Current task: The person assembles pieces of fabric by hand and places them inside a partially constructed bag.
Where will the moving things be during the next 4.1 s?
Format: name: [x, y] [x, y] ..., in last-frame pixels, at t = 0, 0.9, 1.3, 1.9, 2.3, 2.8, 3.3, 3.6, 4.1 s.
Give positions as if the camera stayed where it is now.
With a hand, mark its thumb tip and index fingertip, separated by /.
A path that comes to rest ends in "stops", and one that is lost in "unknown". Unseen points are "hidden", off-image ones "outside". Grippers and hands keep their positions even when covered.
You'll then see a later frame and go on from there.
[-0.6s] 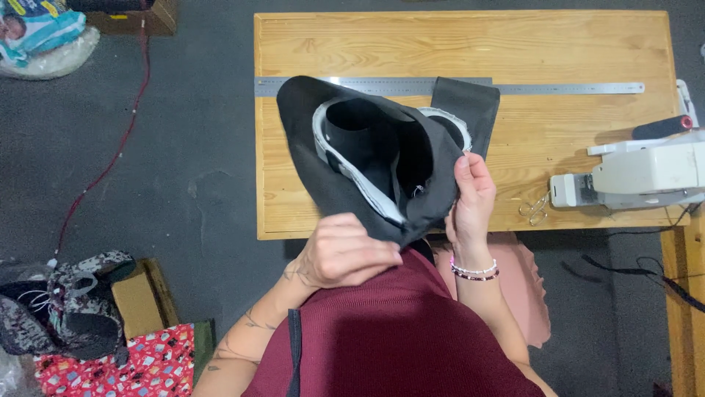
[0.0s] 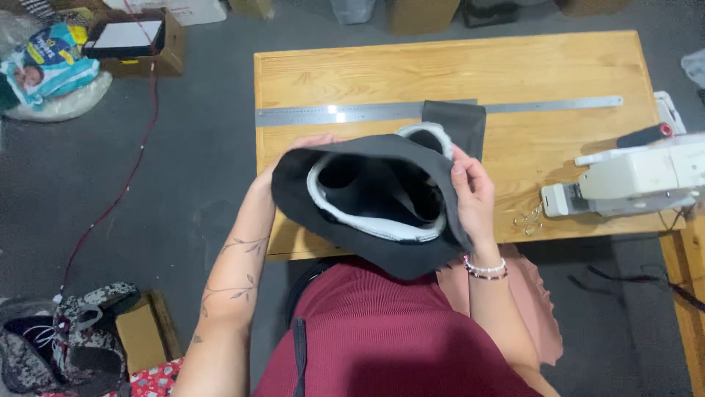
black bag with white padded rim: [377, 194] [364, 220] [373, 223] [375, 205] [379, 211] [373, 204] [375, 197] [383, 200] [386, 192]
black fabric band loop: [372, 201] [366, 197] [376, 192] [372, 203] [381, 215] [373, 206] [374, 199] [381, 204] [386, 197]
left hand: [334, 132]/[348, 136] [381, 156]/[369, 158] [391, 143]/[384, 156] [344, 162]/[345, 154] [312, 212]/[319, 209] [313, 205]/[316, 202] [341, 206]/[338, 202] [352, 229]/[335, 188] [340, 238]/[321, 210]
right hand: [457, 164]/[451, 171] [432, 161]/[428, 169] [437, 152]/[435, 161] [438, 177]/[439, 173] [435, 216]/[440, 200] [426, 212]/[433, 197] [441, 199]/[441, 192] [436, 221]/[444, 215] [451, 223]/[457, 208]

